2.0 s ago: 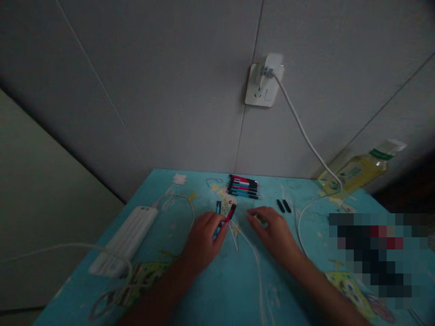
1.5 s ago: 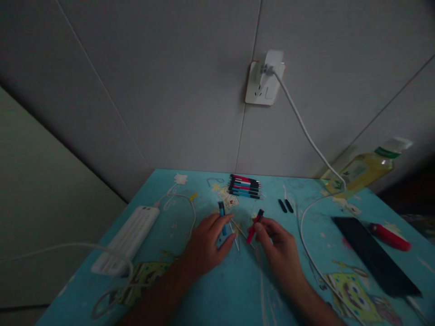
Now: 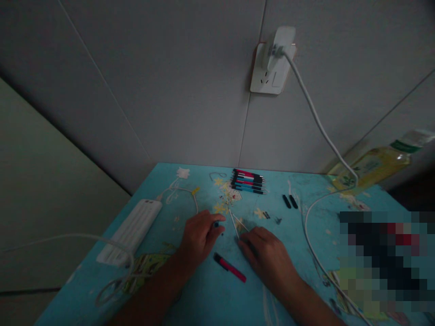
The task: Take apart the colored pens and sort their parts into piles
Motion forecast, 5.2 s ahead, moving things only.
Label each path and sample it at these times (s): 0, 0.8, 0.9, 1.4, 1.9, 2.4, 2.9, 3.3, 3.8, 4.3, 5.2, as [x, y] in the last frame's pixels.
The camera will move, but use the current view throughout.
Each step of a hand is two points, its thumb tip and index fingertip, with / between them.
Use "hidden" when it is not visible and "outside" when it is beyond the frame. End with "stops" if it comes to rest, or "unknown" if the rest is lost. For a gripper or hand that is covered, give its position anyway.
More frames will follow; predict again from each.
blue pen barrel: [216, 225] [214, 217] [211, 221] [210, 225] [228, 226] hidden hidden hidden hidden hidden hidden
white ink refill: [234, 224] [232, 224] [232, 225] [231, 233] [235, 219] [230, 223] [254, 233] [252, 234] [232, 222] [236, 220] [237, 226]
left hand: [222, 227]/[224, 222] [217, 223]/[221, 214] [215, 222]/[219, 217] [217, 220]/[219, 227] [232, 228]/[233, 225] [232, 233]/[232, 238] [239, 242]/[237, 241] [237, 239]/[238, 237] [229, 227]/[227, 234] [231, 227]/[233, 227] [236, 232]/[231, 239]
right hand: [243, 243]/[242, 245] [244, 241]/[241, 243] [245, 241]/[241, 242] [245, 240]/[243, 244] [253, 233]/[247, 229] [244, 243]/[241, 236] [258, 235]/[255, 239] [254, 238]/[249, 237] [268, 228]/[262, 216] [273, 230]/[264, 219] [261, 224]/[253, 224]

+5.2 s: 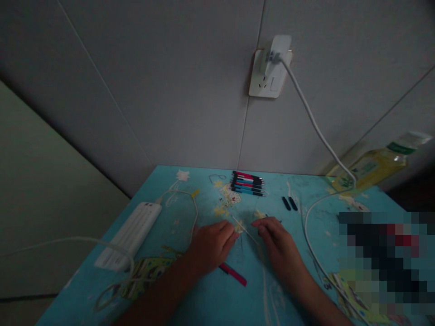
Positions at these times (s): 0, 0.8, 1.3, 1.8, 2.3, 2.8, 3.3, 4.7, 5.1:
black pen grip: [286, 203] [286, 203] [286, 203] [286, 203] [286, 203] [286, 202] [253, 219] [246, 239] [245, 238]
left hand: [236, 235]/[231, 241] [236, 237]/[237, 238] [236, 236]/[237, 237] [236, 236]/[238, 237] [239, 241]/[241, 236] [236, 236]/[236, 238] [231, 228]/[231, 232] [237, 243]/[235, 243] [238, 243]/[240, 238]
right hand: [261, 226]/[253, 226] [257, 229]/[250, 225] [257, 229]/[250, 225] [257, 232]/[249, 227] [258, 231]/[254, 221] [290, 209]/[292, 206] [266, 225]/[261, 220] [246, 245]/[243, 238] [252, 236]/[252, 244]

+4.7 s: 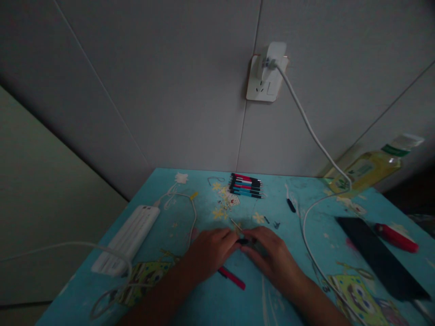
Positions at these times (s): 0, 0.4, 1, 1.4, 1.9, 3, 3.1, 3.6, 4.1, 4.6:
blue pen barrel: hidden hidden hidden hidden hidden [228, 226] [227, 223] [219, 219] [213, 210] [224, 217]
black pen grip: [245, 241] [244, 240] [244, 238] [245, 240] [245, 242] [241, 237] [242, 237] [234, 233] [231, 209] [244, 220]
metal pen tip: [277, 225] [277, 225] [277, 225] [277, 225] [277, 225] [277, 225] [277, 225] [270, 223] [264, 222] [258, 221]
left hand: [236, 245]/[234, 245] [237, 245]/[238, 240] [235, 242]/[240, 235] [235, 243]/[242, 233] [237, 245]/[244, 232] [223, 216]/[215, 207] [221, 215]/[212, 209] [211, 208]/[204, 206] [207, 206]/[202, 208] [216, 211]/[209, 211]
right hand: [245, 247]/[241, 240] [251, 238]/[250, 246] [249, 243]/[248, 238] [248, 245]/[247, 238] [251, 239]/[259, 258] [245, 245]/[249, 256] [246, 244]/[248, 254] [278, 225]/[278, 222] [281, 227]/[276, 229] [262, 226]/[260, 224]

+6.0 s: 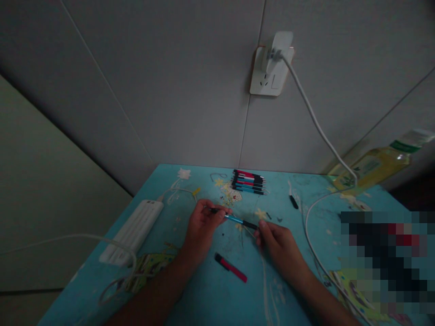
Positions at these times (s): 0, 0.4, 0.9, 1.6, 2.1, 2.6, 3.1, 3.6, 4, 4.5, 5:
blue pen barrel: [231, 217] [229, 215] [227, 215] [226, 215] [227, 215] [229, 216] [247, 194] [243, 191] stops
red pen barrel: [231, 268] [231, 268] [231, 268] [231, 268] [231, 268] [231, 268] [231, 268] [232, 268] [241, 262] [235, 228] [235, 225]
white ink refill: [246, 229] [246, 229] [246, 229] [246, 229] [246, 229] [246, 229] [246, 229] [246, 229] [240, 224] [248, 216] [255, 217]
black pen grip: [250, 225] [246, 223] [245, 225] [244, 224] [245, 223] [246, 226] [261, 200] [256, 195] stops
metal pen tip: [258, 226] [256, 228] [253, 230] [253, 229] [255, 226] hidden hidden hidden [263, 197] stops
left hand: [223, 210]/[214, 207] [221, 207]/[212, 204] [220, 207]/[212, 203] [217, 205]/[210, 202] [218, 206]/[211, 203] [220, 207]/[214, 201] [234, 234]/[234, 234] [229, 282]/[222, 259] [237, 270]/[234, 257] [233, 229]/[239, 225] [233, 229]/[239, 224]
right hand: [260, 221]/[256, 239] [255, 229]/[252, 235] [253, 232]/[249, 231] [253, 233]/[249, 236] [255, 232]/[250, 228] [256, 231]/[254, 244] [270, 204]/[268, 205] [265, 202]/[265, 201] [252, 231]/[251, 237] [261, 228]/[256, 225] [266, 228]/[260, 224]

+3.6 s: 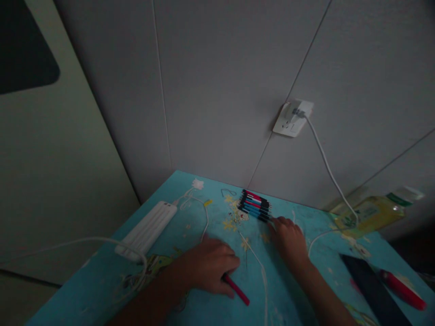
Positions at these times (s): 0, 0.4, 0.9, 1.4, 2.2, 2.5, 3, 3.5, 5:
red pen barrel: [235, 288] [244, 284] [244, 246] [244, 243] [248, 246] [248, 248] [250, 253] [252, 257] hidden
white ink refill: [246, 242] [246, 244] [255, 237] [264, 239] [275, 238] [276, 232] [278, 248] [275, 255] [246, 250]
left hand: [230, 304]/[226, 276] [239, 292]/[237, 277] [242, 246]/[248, 243] [241, 246]/[248, 242] [246, 250]/[251, 245] [246, 255]/[251, 248] [240, 269]/[261, 255] [242, 266]/[258, 254] [240, 252]/[239, 255]
right hand: [271, 227]/[269, 226] [256, 254]/[254, 260] [266, 252]/[261, 248] [272, 252]/[265, 247] [274, 252]/[272, 248] [274, 247]/[276, 236] [271, 255]/[269, 254] [262, 259]/[260, 253] [266, 251]/[260, 247]

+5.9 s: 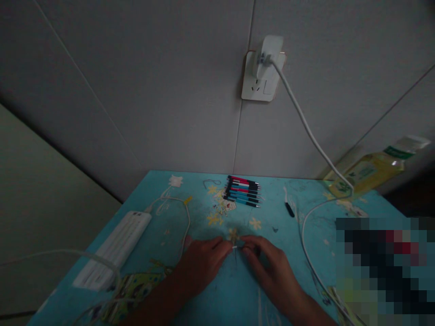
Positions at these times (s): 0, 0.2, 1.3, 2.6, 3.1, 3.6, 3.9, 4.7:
black pen grip: [290, 210] [290, 210] [290, 210] [257, 227] [244, 240] [240, 246] [237, 249] [234, 252]
left hand: [227, 250]/[230, 251] [228, 250]/[230, 251] [230, 256]/[236, 252] [228, 246]/[229, 247] [228, 248]/[228, 250] [230, 252]/[229, 253] [233, 262]/[231, 248] [232, 258]/[230, 254]
right hand: [247, 252]/[242, 241] [248, 249]/[243, 238] [242, 257]/[237, 243] [270, 234]/[266, 227] [259, 246]/[252, 240] [255, 249]/[248, 245] [249, 256]/[243, 252] [248, 261]/[239, 258]

